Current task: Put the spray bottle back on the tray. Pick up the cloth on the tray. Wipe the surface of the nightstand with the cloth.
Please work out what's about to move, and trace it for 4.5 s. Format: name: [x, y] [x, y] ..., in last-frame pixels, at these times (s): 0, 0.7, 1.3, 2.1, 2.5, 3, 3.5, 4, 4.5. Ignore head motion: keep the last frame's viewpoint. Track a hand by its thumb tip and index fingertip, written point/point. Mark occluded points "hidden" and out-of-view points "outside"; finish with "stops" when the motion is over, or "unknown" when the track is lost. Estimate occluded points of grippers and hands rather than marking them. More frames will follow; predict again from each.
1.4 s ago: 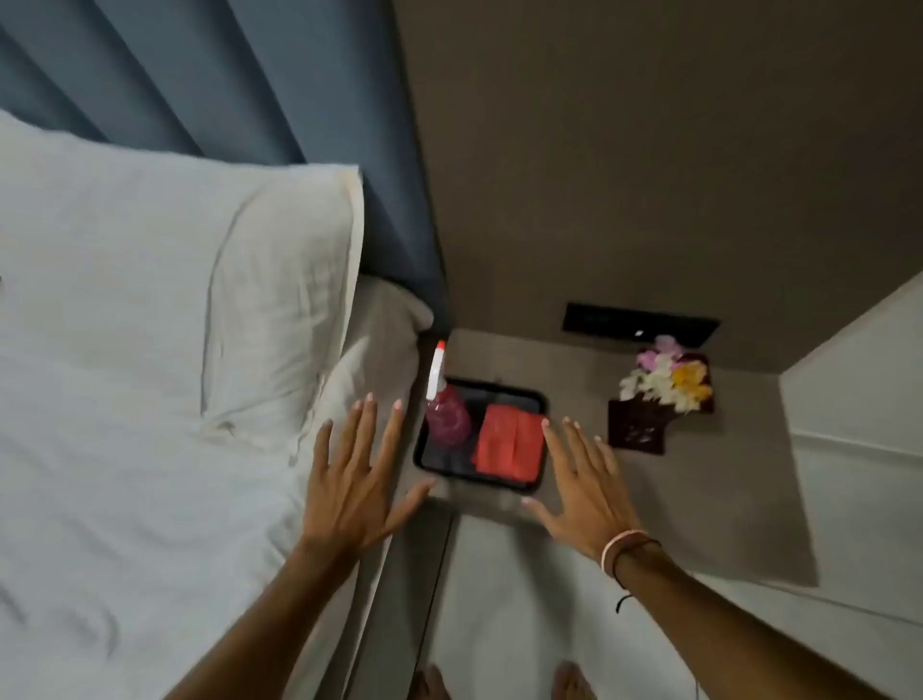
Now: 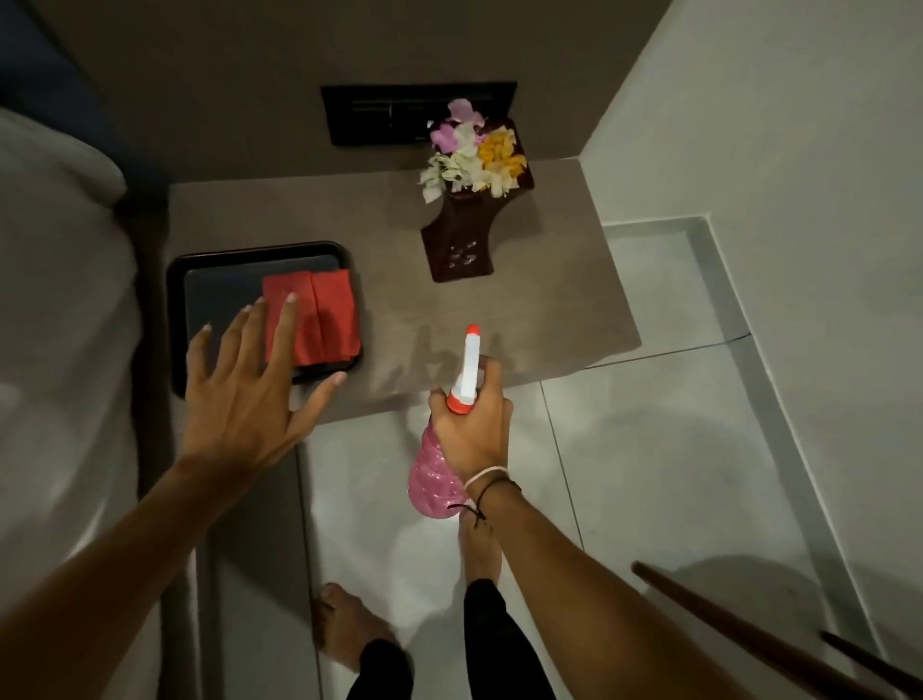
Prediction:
pink spray bottle with white and red nozzle: [448, 440] [168, 309] [123, 270] [163, 253] stops
folded red cloth: [312, 318] [312, 318] [312, 318] [321, 313] [448, 315] [496, 345] [501, 309] [465, 236] [524, 223]
left hand: [333, 377]/[281, 304] [132, 383]/[38, 298] [133, 384]/[41, 323] [317, 305]/[284, 296] [455, 299]/[448, 263] [547, 206]/[545, 129] [522, 137]/[528, 92] [516, 118]/[518, 95] [516, 122]/[518, 98]
right hand: [430, 391]/[459, 368] [159, 254]/[178, 222] [132, 285]/[166, 205] [421, 320]/[436, 297] [490, 278]/[439, 287] [516, 328]/[499, 320] [519, 292]/[512, 294] [428, 248]/[457, 207] [496, 244]/[537, 203]

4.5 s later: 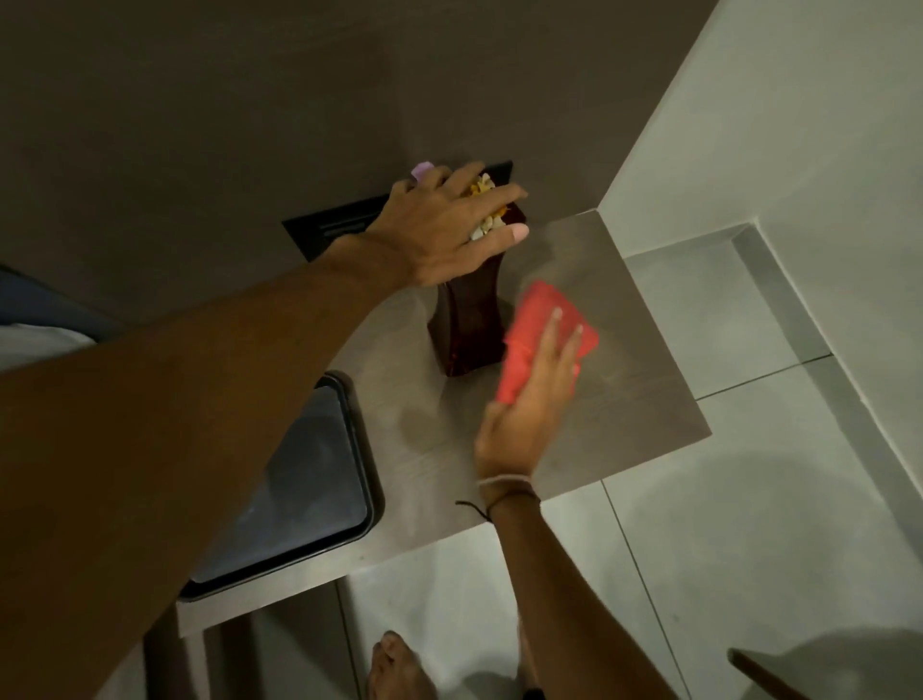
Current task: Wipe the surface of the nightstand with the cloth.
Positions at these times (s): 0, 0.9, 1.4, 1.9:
folded red cloth: [544, 339] [497, 407] [507, 478] [349, 470]
left hand: [516, 233]/[514, 192] [525, 247]/[523, 203] [545, 304]/[540, 229] [345, 467]/[345, 456]
right hand: [513, 372]/[557, 318] [457, 432]/[473, 378] [524, 455]/[514, 440] [374, 452]/[366, 427]

